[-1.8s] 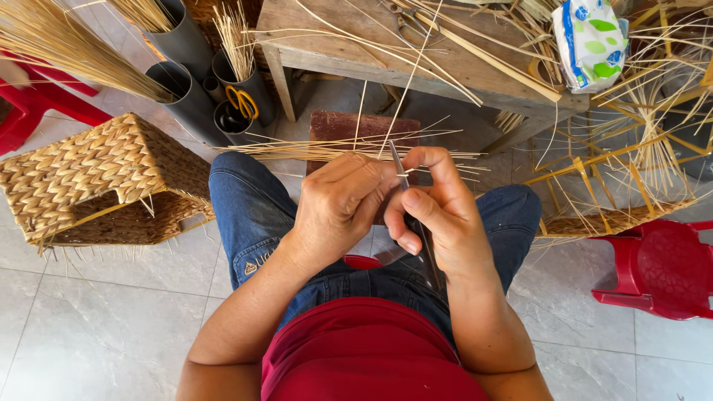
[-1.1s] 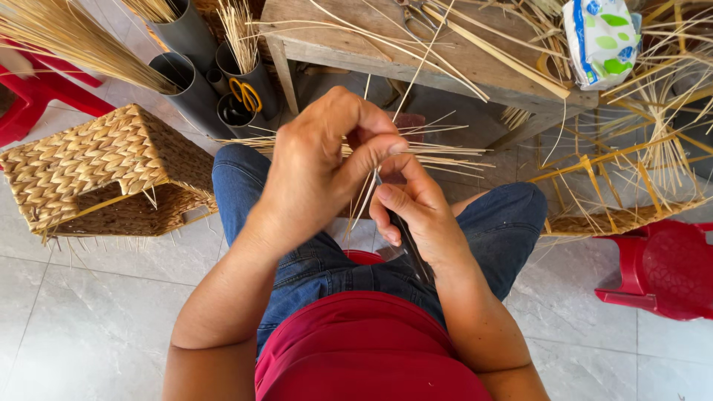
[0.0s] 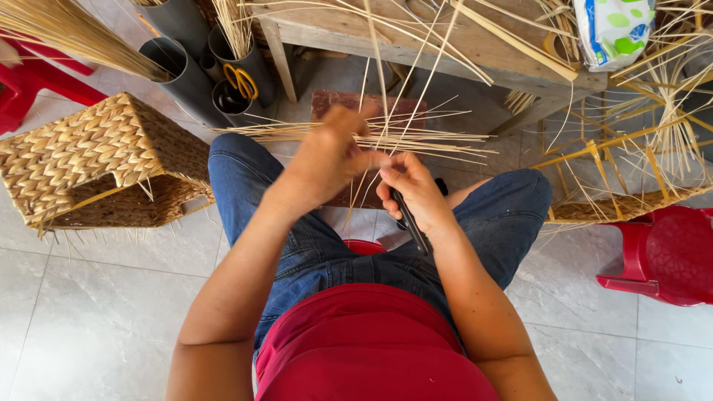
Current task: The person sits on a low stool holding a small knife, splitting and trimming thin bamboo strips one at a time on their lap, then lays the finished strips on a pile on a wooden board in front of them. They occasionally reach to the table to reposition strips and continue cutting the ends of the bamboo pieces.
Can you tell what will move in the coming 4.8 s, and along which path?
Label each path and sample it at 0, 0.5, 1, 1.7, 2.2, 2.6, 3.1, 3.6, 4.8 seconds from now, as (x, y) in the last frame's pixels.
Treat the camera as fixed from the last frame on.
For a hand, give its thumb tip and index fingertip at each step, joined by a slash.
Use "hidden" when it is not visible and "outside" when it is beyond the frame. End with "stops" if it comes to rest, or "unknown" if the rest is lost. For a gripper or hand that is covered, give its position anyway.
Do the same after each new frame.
small black-handled knife: (403, 209) (389, 215) (405, 230) (400, 210) (408, 202) (421, 189) (377, 215) (531, 240) (394, 175)
thin bamboo strip: (384, 117) (378, 109) (335, 124) (336, 115) (354, 122) (357, 128) stops
thin bamboo sliver: hidden (361, 91) (332, 134) (302, 134) (286, 150) (295, 154) (330, 175) (515, 160) hidden
left hand: (385, 153)/(373, 98) (373, 121)/(373, 122) (306, 57)/(315, 62) (294, 118)/(294, 109) (294, 156)/(300, 152) (304, 159)/(307, 155) (337, 178)/(342, 173) (316, 172)/(321, 168) (348, 198)/(350, 193)
right hand: (385, 171)/(387, 170) (371, 186)/(372, 185) (390, 201)/(384, 199) (385, 197)/(382, 194) (394, 197)/(390, 195) (405, 188)/(406, 181) (355, 201)/(352, 205) (526, 212)/(518, 214) (383, 176)/(390, 173)

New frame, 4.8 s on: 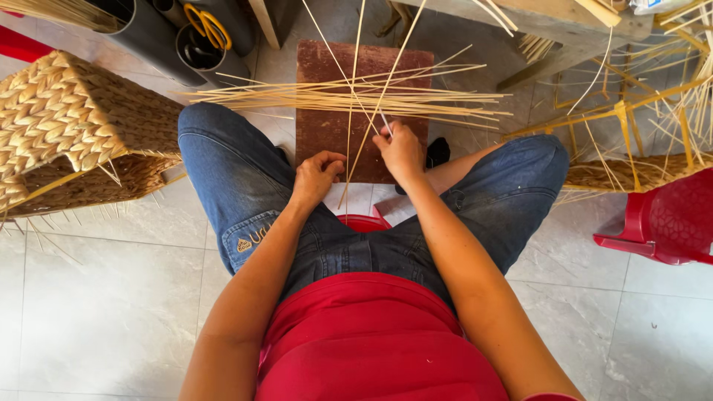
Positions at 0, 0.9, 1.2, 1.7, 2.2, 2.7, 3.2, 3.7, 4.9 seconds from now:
small black-handled knife: (391, 136) (396, 102) (429, 102) (562, 171) (398, 152) (411, 175) (438, 223) (434, 239) (431, 243)
thin bamboo strip: (350, 89) (252, 107) (228, 94) (326, 80) hidden hidden hidden hidden hidden
long bamboo strip: (384, 89) (390, 85) (417, 78) (590, 110) (348, 63) (339, 132) (399, 246) (419, 236) (422, 250)
left hand: (340, 164)/(342, 158) (273, 111)/(279, 102) (244, 96)/(251, 86) (345, 80)/(353, 78) (357, 68)/(367, 36) (329, 54)/(332, 31) (407, 160)/(419, 139) (409, 178)/(416, 161) (416, 186)/(419, 167)
right hand: (379, 137)/(386, 133) (381, 97)/(391, 100) (411, 98)/(414, 104) (571, 127)/(569, 120) (374, 136)/(370, 129) (367, 159)/(364, 151) (454, 208)/(444, 136) (452, 217)/(437, 167) (448, 220)/(434, 179)

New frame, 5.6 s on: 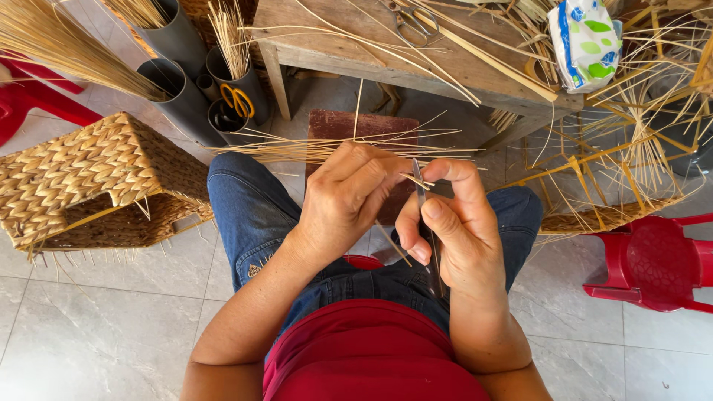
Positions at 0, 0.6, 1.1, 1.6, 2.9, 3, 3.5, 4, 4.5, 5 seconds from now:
small black-handled knife: (428, 228) (416, 218) (375, 227) (395, 215) (436, 233) (444, 230) (474, 219) (526, 219) (430, 87) (429, 78)
long bamboo strip: (412, 178) (406, 164) (338, 112) (371, 122) (318, 135) (314, 134) (333, 144) (341, 157) hidden hidden
long pale bamboo strip: (390, 51) (390, 51) (390, 51) (390, 51) (390, 51) (390, 51) (390, 51) (390, 51) (364, 7) (339, 5)
left hand: (398, 182)/(403, 163) (394, 157)/(414, 139) (336, 30)/(322, 21) (372, 143)/(371, 142) (313, 125)/(319, 124) (309, 127)/(316, 126) (335, 136)/(341, 136) (338, 160)/(337, 155) (351, 169)/(344, 148) (355, 170)/(353, 156)
right hand: (433, 201)/(424, 175) (408, 168)/(399, 147) (355, 192)/(350, 186) (374, 174)/(369, 168) (450, 203)/(441, 198) (463, 201)/(451, 196) (502, 193)/(484, 187) (549, 188)/(548, 181) (424, 87)/(428, 71) (423, 78)/(428, 73)

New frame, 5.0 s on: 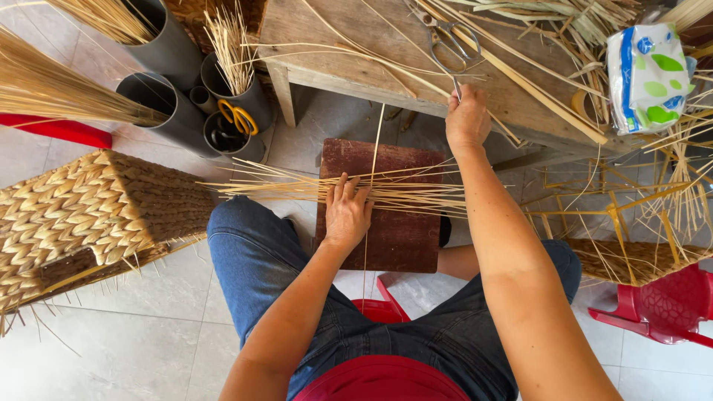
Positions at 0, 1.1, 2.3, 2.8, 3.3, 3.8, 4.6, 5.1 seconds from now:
small black-handled knife: (459, 98) (444, 238) (409, 225) (406, 192) (489, 107) (486, 123) (515, 243) (553, 322)
long pale bamboo strip: (381, 59) (380, 133) (304, 186) (331, 192) hidden hidden hidden hidden
flat bamboo strip: (437, 67) (437, 67) (437, 67) (437, 67) (433, 61) (431, 66) (437, 219) (455, 170)
left hand: (369, 202)/(367, 186) (389, 170)/(387, 154) (345, 190)/(351, 191) (351, 201)/(357, 210) (375, 212)/(364, 181) (369, 208)/(359, 183) (433, 234)/(442, 209) (428, 184)/(474, 161)
right hand: (451, 97)/(458, 93) (422, 201)/(417, 200) (392, 221)/(394, 215) (399, 191)/(401, 185) (481, 110)/(492, 98) (476, 126)/(480, 118) (499, 220)/(499, 217) (576, 291)/(575, 265)

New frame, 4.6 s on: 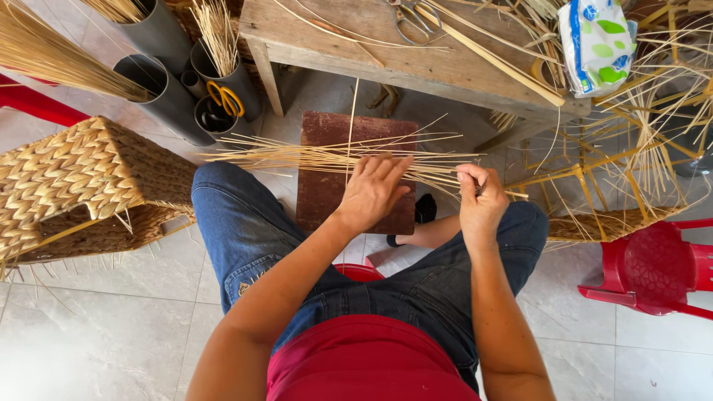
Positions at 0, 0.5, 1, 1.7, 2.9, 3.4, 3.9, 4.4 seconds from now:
small black-handled knife: (478, 192) (514, 259) (463, 239) (405, 253) (429, 296) (424, 296) (424, 310) (421, 323)
flat bamboo strip: (401, 168) (403, 103) (411, 176) (418, 253) (417, 289) (408, 291) (399, 315) (384, 323)
left hand: (402, 188)/(407, 161) (378, 115)/(410, 84) (390, 204)/(400, 185) (396, 244)/(398, 209) (407, 260)/(417, 237) (401, 263)/(413, 240) (399, 277)/(408, 268) (385, 284)/(397, 279)
right hand: (462, 172)/(462, 169) (531, 226)/(531, 205) (463, 241)/(453, 224) (405, 245)/(392, 225) (436, 283)/(421, 239) (432, 282)/(415, 244) (436, 299)/(409, 259) (430, 313)/(399, 274)

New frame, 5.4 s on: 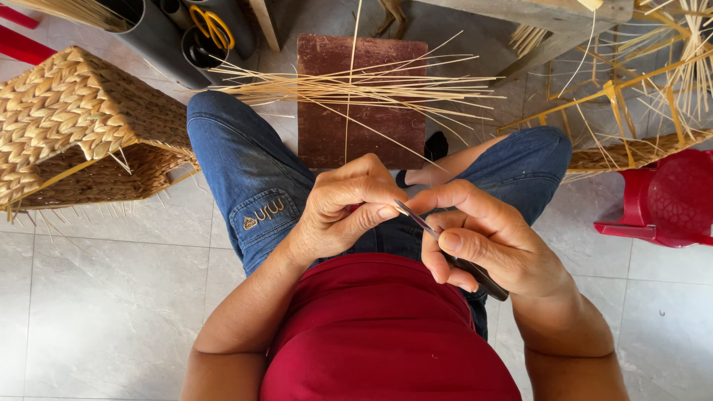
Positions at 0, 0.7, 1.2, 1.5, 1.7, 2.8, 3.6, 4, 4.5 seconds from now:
small black-handled knife: (450, 250) (452, 257) (459, 259) (460, 258) (459, 258) (455, 252) (451, 244) (451, 232) (467, 233)
flat bamboo strip: (394, 207) (393, 215) (396, 218) (396, 218) (396, 218) (401, 215) (415, 221) (418, 210) (427, 209)
left hand: (396, 216)/(404, 205) (400, 224)/(403, 211) (403, 229)/(409, 213) (404, 229)/(411, 213) (404, 230)/(409, 215) (405, 219)/(407, 214) (412, 227)/(415, 212) (414, 216)/(413, 208) (412, 212)/(415, 205)
right hand: (448, 231)/(412, 207) (446, 237)/(407, 218) (452, 239)/(414, 224) (455, 238)/(416, 223) (454, 238)/(417, 224) (447, 230)/(420, 221) (446, 226)/(436, 219) (438, 211)/(428, 205) (460, 214)/(444, 205)

